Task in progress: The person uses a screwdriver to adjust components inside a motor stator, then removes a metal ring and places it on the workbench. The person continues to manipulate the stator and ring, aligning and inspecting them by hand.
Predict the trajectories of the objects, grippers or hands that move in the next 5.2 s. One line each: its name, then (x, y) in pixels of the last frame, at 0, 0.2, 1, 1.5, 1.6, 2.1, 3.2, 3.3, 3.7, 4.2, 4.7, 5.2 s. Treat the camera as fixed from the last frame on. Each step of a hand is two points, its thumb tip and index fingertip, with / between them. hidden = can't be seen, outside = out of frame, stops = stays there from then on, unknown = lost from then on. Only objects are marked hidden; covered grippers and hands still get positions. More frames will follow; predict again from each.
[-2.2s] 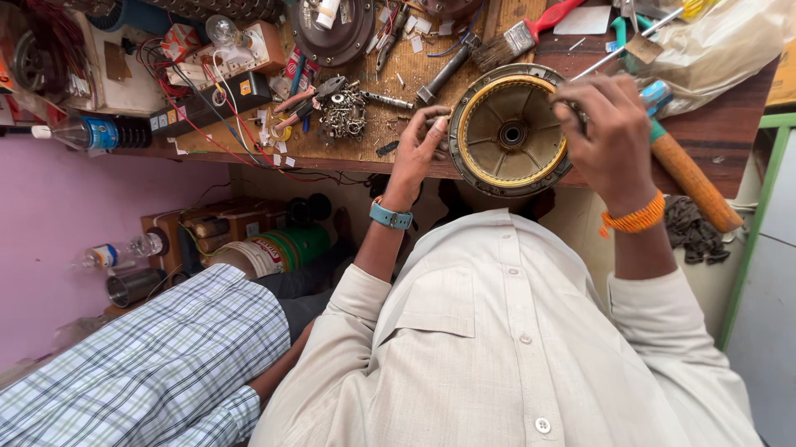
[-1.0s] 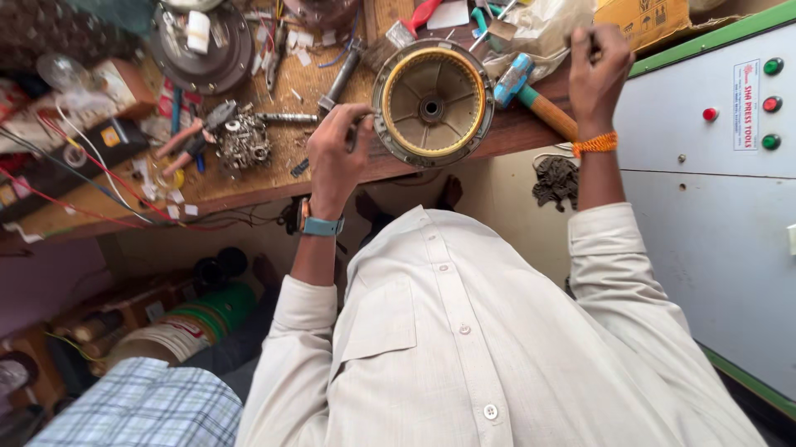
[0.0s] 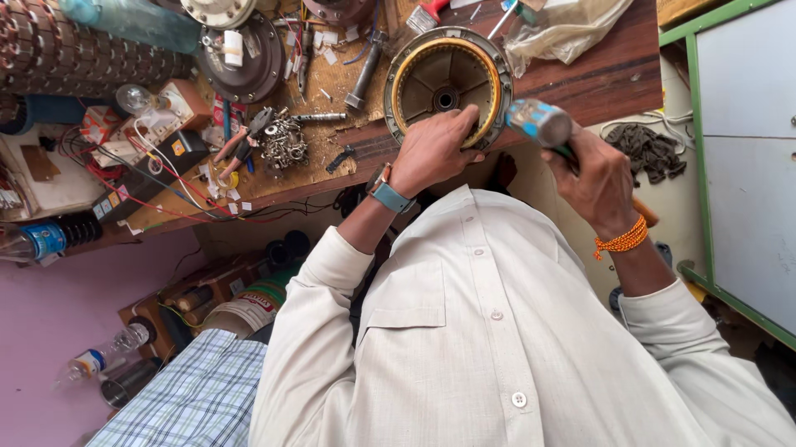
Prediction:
gold metal ring: (445, 92) (447, 91) (436, 61) (293, 165) (300, 184) (314, 204) (382, 144) (389, 143) (432, 98) (465, 53) (468, 34) (506, 36)
grey ribbed round motor cover: (445, 96) (445, 96) (445, 96) (445, 96) (445, 96) (471, 75) outside stops
blue-headed hammer with wooden handle: (575, 158) (616, 148) (612, 129) (556, 113) (542, 94) (460, 136) stops
red-handled paintbrush: (427, 15) (427, 15) (427, 15) (427, 15) (427, 15) (427, 15) (426, 14) (423, 11) outside (484, 99) (473, 116) (634, 20)
left hand: (483, 158)/(469, 123) (484, 158)/(470, 122) (458, 100)/(449, 69) (311, 175)/(314, 164) (304, 182)/(308, 173) (311, 200)/(312, 191) (357, 169)/(383, 152) (365, 166)/(392, 153) (426, 103)/(439, 109) (483, 74)/(442, 24) (480, 63)/(456, 5) (518, 62)/(505, 11)
right hand: (551, 150)/(569, 137) (586, 146)/(594, 134) (598, 139)/(599, 145) (569, 81)/(571, 92) (569, 56)/(575, 55) (554, 28)/outside outside (419, 0)/outside outside (544, 107)/(529, 82) (548, 92)/(523, 81) (680, 70)/(672, 38)

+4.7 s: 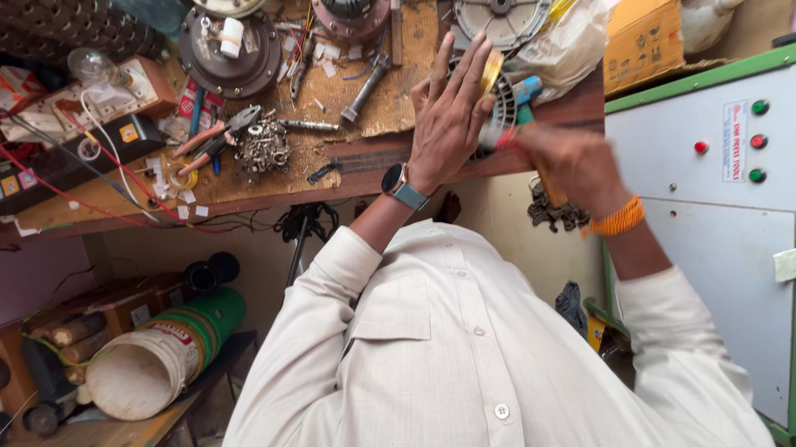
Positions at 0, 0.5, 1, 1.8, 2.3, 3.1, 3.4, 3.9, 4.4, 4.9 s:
gold metal ring: (489, 72) (514, 81) (470, 81) (405, 137) (408, 130) (413, 107) (415, 95) (440, 85) (449, 81) (438, 76)
red-handled paintbrush: (501, 139) (618, 87) (437, 44) stops
slotted cylindrical stator housing: (475, 106) (475, 106) (473, 114) (422, 137) stops
small brown sandpaper piece: hidden hidden hidden hidden hidden (523, 112) (510, 147) (517, 145) (474, 91) hidden
left hand: (493, 99)/(483, 46) (519, 105)/(518, 60) (474, 109)/(469, 60) (399, 149)/(383, 112) (405, 141)/(388, 104) (432, 110)/(409, 76) (431, 99)/(413, 63) (451, 95)/(447, 52) (460, 86)/(458, 46) (452, 81)/(442, 42)
right hand: (544, 133)/(527, 120) (631, 133)/(628, 108) (517, 106)/(515, 81) (471, 76)/(462, 69) (489, 42)/(485, 46) (515, 117)/(509, 102) (495, 145)/(491, 132) (509, 152)/(515, 138) (465, 108)/(463, 93) (443, 106)/(445, 101)

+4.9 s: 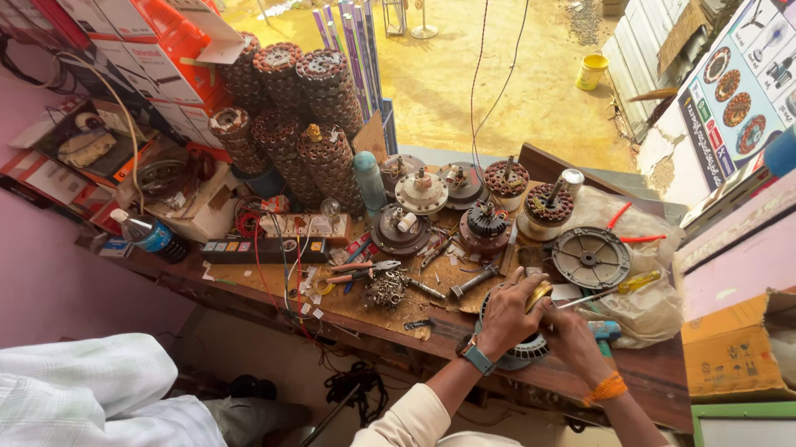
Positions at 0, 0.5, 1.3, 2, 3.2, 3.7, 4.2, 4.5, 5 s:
gold metal ring: (537, 296) (541, 302) (541, 305) (547, 305) (557, 295) (549, 293) (545, 295) (530, 299) (542, 294)
left hand: (548, 302)/(545, 276) (549, 302)/(545, 280) (545, 312)/(541, 282) (558, 299)/(551, 278) (566, 298)/(564, 279) (554, 300)/(554, 277) (547, 307)/(545, 284) (553, 283)/(536, 254) (545, 297)/(539, 304)
right hand: (534, 322)/(537, 319) (533, 317)/(536, 317) (530, 316)/(535, 314) (535, 319)/(540, 317) (538, 305)/(547, 303) (530, 311)/(532, 306) (542, 307)/(541, 303) (528, 317)/(531, 313) (523, 302)/(523, 286)

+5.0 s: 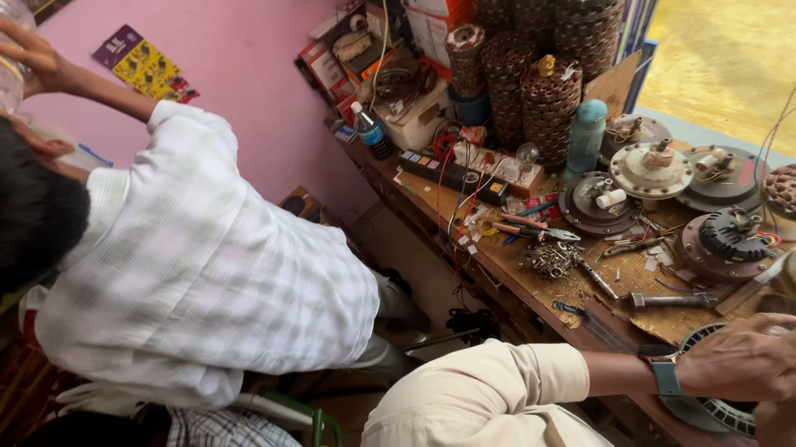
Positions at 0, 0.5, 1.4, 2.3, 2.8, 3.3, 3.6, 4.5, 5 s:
gold metal ring: (790, 366) outside outside outside (794, 386) outside outside outside outside
left hand: (791, 372)/(772, 376) outside outside outside (771, 405)/(788, 359) outside outside outside outside
right hand: (743, 360)/(757, 342) (770, 394)/(774, 401) (772, 396)/(774, 395) (770, 400)/(779, 391) (757, 409)/(752, 406) (744, 413)/(758, 412) outside (786, 404)/(791, 403) (764, 395)/(767, 396)

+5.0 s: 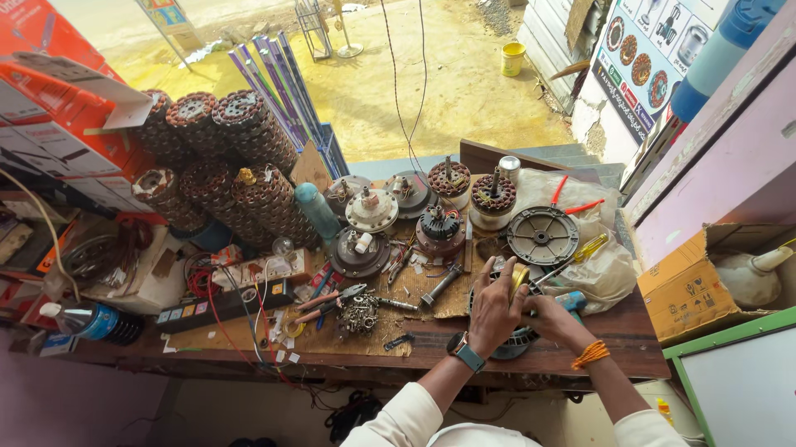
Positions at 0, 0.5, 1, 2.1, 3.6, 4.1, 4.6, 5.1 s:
gold metal ring: (516, 282) (517, 286) (524, 289) (531, 281) (533, 301) (523, 307) (526, 302) (522, 298)
small brown sandpaper piece: hidden hidden hidden hidden hidden (537, 323) (539, 311) (541, 299)
left hand: (525, 285)/(510, 254) (521, 296)/(506, 264) (529, 301)/(515, 268) (539, 283)/(526, 255) (537, 312)/(516, 277) (538, 293)/(534, 275) (529, 295)/(522, 277) (524, 305)/(512, 278)
right hand: (510, 309)/(512, 308) (515, 309)/(513, 300) (523, 320)/(527, 319) (526, 318)/(526, 314) (532, 344)/(530, 334) (526, 310)/(530, 309) (518, 331)/(518, 325) (533, 319)/(529, 318)

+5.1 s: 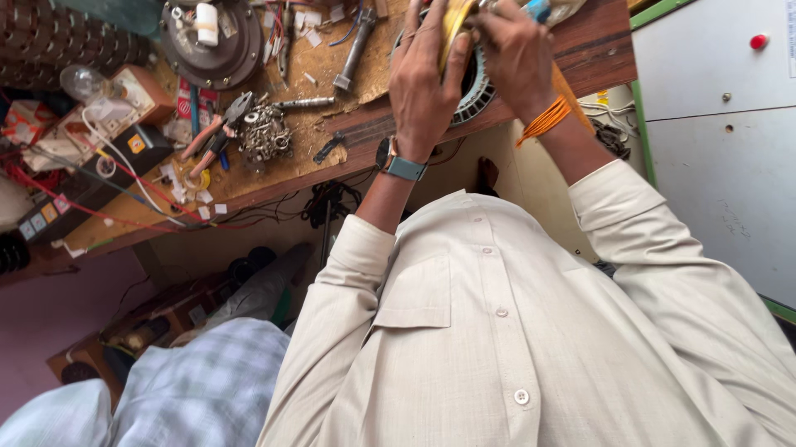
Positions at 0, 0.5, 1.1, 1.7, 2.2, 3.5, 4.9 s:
gold metal ring: (458, 27) (450, 43) (445, 45) (450, 41) (454, 42) (454, 38) (453, 21)
left hand: (462, 38)/outside (448, 59)/(425, 16) (440, 68)/(421, 37) (464, 3)/outside (461, 14)/outside (452, 44)/outside (457, 5)/outside
right hand: (475, 50)/(470, 50) (452, 75)/(455, 72) (460, 50)/(453, 42) (447, 73)/(448, 68) (461, 55)/(464, 52) (459, 66)/(454, 66) (463, 33)/(455, 29)

